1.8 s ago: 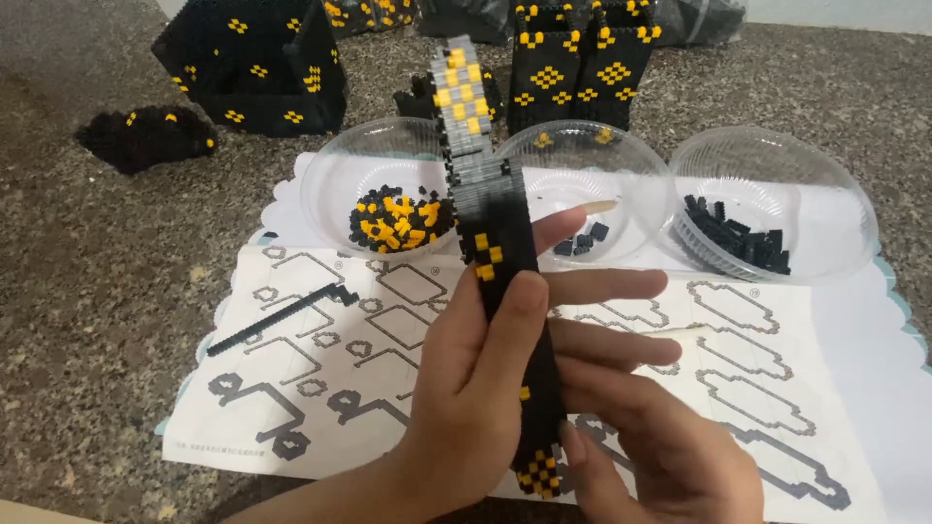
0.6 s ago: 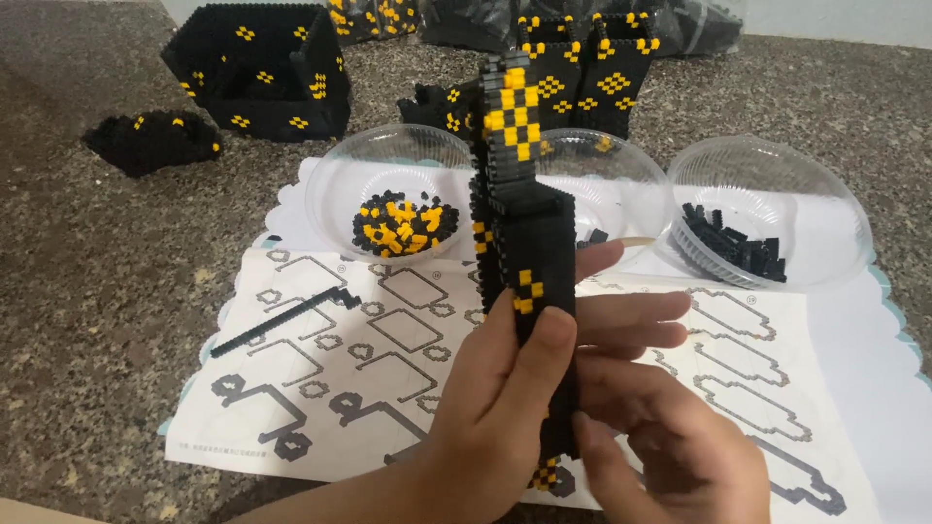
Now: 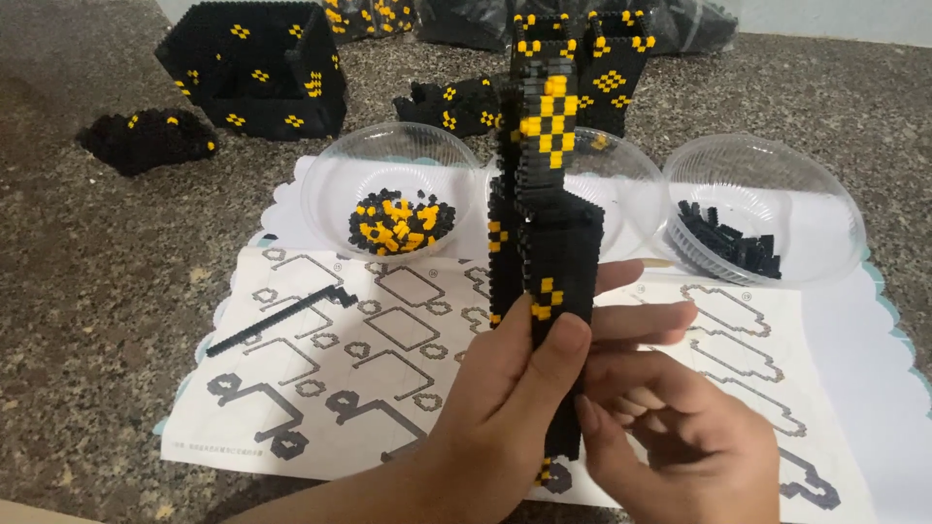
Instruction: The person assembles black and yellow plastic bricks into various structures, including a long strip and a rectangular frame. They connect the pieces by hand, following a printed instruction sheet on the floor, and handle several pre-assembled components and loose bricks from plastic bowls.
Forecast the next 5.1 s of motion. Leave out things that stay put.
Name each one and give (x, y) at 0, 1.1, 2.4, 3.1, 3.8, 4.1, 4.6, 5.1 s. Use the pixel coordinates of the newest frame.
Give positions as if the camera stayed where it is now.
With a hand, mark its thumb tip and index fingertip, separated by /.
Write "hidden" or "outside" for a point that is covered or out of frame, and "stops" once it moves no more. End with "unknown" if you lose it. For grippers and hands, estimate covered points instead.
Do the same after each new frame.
black and yellow rectangular brick frame: (550, 277) (557, 286) (560, 293) (568, 306) (564, 304) (563, 306) (569, 309) (563, 304)
left hand: (574, 320)/(637, 277) (574, 324)/(635, 271) (582, 319)/(633, 283) (590, 328)/(642, 297) (583, 317)/(643, 298) (588, 329)/(644, 299) (577, 306)/(641, 295) (581, 322)/(641, 284)
right hand: (578, 418)/(579, 385) (588, 416)/(581, 394) (593, 399)/(572, 375) (593, 401)/(566, 368) (586, 411)/(565, 362) (588, 414)/(572, 360) (609, 403)/(567, 358) (593, 410)/(568, 360)

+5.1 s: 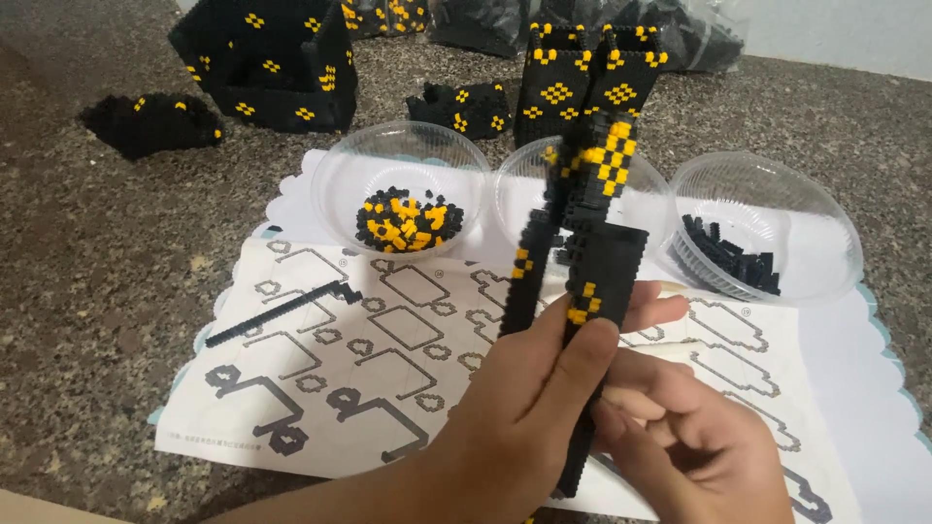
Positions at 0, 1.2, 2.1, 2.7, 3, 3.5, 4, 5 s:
black and yellow rectangular brick frame: (578, 309) (601, 309) (647, 349) (655, 367) (650, 364) (629, 341) (603, 325) (607, 332)
left hand: (606, 326)/(660, 293) (628, 354)/(682, 313) (635, 394)/(642, 460) (639, 422)/(638, 479) (633, 409)/(635, 473) (637, 398)/(639, 418) (589, 323)/(614, 440) (598, 364)/(639, 419)
right hand: (602, 415)/(576, 365) (603, 428)/(587, 394) (685, 400)/(735, 342) (694, 420)/(738, 386) (699, 418)/(726, 374) (715, 366)/(685, 291) (670, 324)/(648, 265) (665, 369)/(671, 285)

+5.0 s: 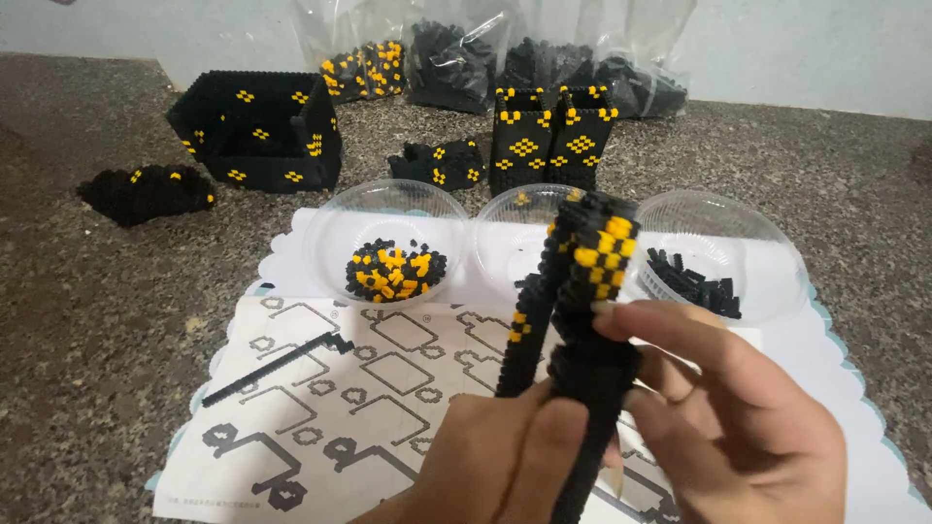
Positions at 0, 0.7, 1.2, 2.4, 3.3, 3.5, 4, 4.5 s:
black and yellow rectangular brick frame: (577, 371) (570, 367) (557, 362) (556, 356) (563, 360) (558, 361) (559, 364) (545, 363)
left hand: (567, 402)/(613, 448) (569, 399)/(573, 440) (533, 357)/(531, 423) (542, 362)/(526, 429) (547, 362)/(535, 424) (545, 357)/(541, 415) (544, 359)/(532, 422) (524, 336)/(501, 420)
right hand: (630, 400)/(628, 325) (602, 420)/(645, 306) (594, 413)/(577, 393) (578, 431)/(569, 383) (577, 430)/(558, 372) (577, 429)/(557, 374) (571, 444)/(562, 382) (562, 487)/(550, 377)

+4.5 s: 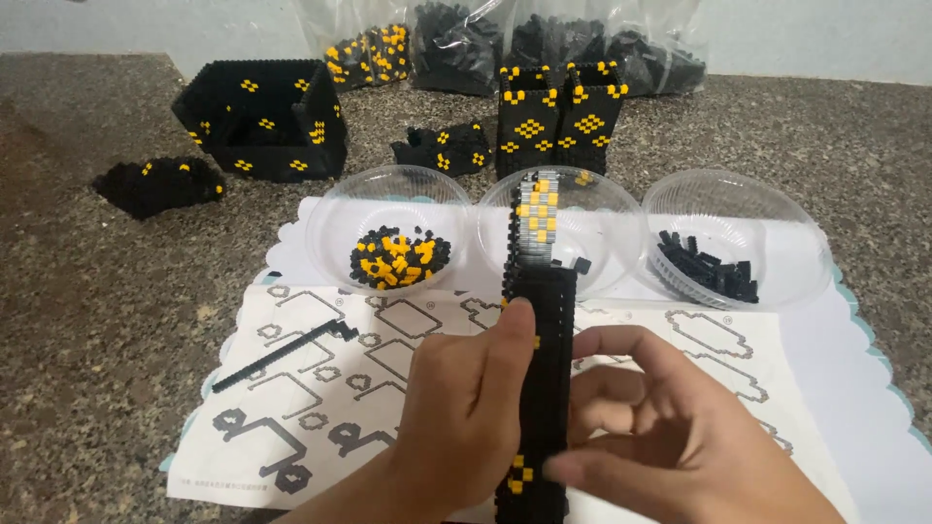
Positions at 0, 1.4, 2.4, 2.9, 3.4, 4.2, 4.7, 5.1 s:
black and yellow rectangular brick frame: (543, 346) (604, 336) (533, 341) (530, 342) (536, 343) (552, 347) stops
left hand: (521, 319)/(499, 404) (616, 488)/(546, 429) (453, 268)/(588, 325) (503, 272)/(559, 321) (511, 276)/(589, 324) (547, 299)/(613, 345) (560, 311)/(619, 351) (563, 315)/(629, 353)
right hand: (561, 471)/(550, 361) (683, 421)/(624, 318) (571, 456)/(568, 374) (577, 441)/(562, 314) (580, 404)/(556, 358) (581, 423)/(577, 391) (599, 434)/(579, 391) (593, 415)/(595, 365)

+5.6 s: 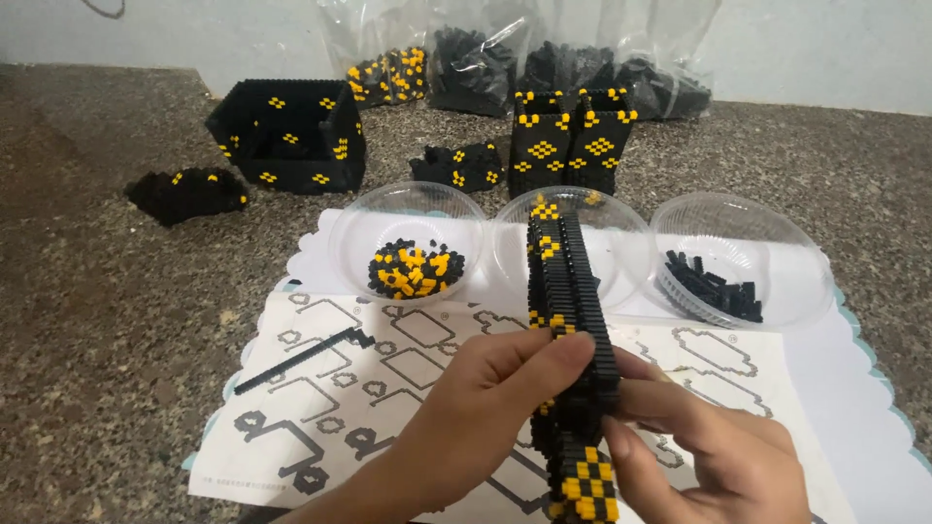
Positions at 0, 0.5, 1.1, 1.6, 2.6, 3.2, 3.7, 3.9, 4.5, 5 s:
black and yellow rectangular brick frame: (571, 357) (576, 361) (564, 344) (577, 355) (576, 352) (575, 351) (583, 310) (605, 269) (575, 282) (583, 289)
left hand: (585, 343)/(633, 374) (597, 361)/(608, 400) (600, 381)/(632, 368) (603, 374)/(617, 401) (604, 378)/(646, 378) (613, 395)/(647, 381) (617, 417)/(656, 389) (622, 429)/(663, 353) (574, 346)/(606, 318) (585, 356)/(621, 326)
right hand: (608, 428)/(610, 393) (622, 428)/(618, 403) (632, 441)/(620, 416) (628, 450)/(614, 400) (631, 452)/(621, 420) (638, 443)/(621, 420) (639, 437)/(615, 411) (643, 441)/(629, 401) (611, 432)/(600, 381) (626, 431)/(601, 386)

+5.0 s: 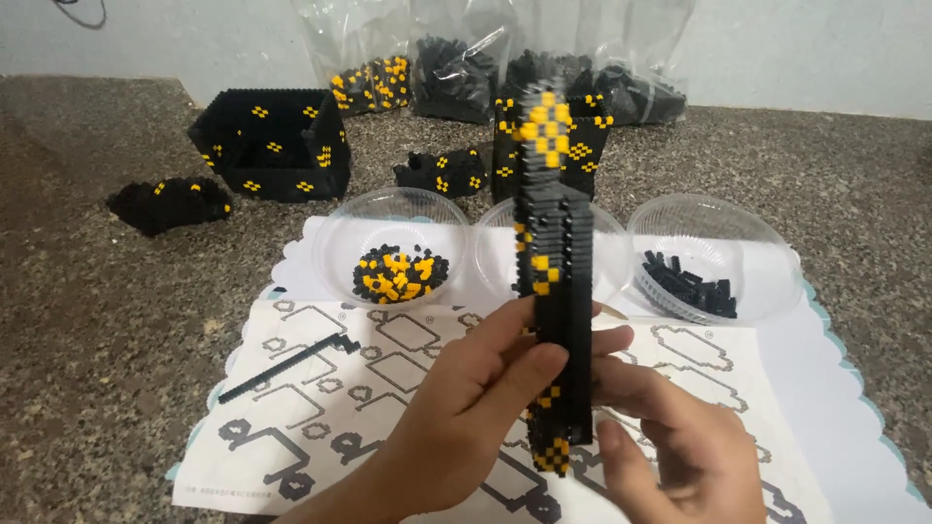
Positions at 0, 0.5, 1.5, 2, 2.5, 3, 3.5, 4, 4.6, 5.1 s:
black and yellow rectangular brick frame: (556, 288) (574, 297) (576, 303) (587, 301) (590, 313) (598, 313) (612, 314) (611, 311) (592, 312) (603, 324)
left hand: (556, 351)/(591, 322) (571, 368)/(620, 336) (571, 370)/(602, 363) (567, 367)/(598, 368) (581, 384)/(609, 377) (585, 387)/(593, 412) (592, 391)/(606, 398) (590, 388)/(592, 413) (582, 373)/(612, 361) (584, 377)/(607, 380)
right hand: (600, 424)/(577, 381) (596, 407)/(583, 394) (585, 414)/(579, 391) (598, 401)/(581, 385) (606, 405)/(592, 388) (621, 396)/(599, 395) (629, 393)/(604, 389) (634, 391)/(631, 422) (638, 362)/(652, 336) (650, 364)/(684, 284)

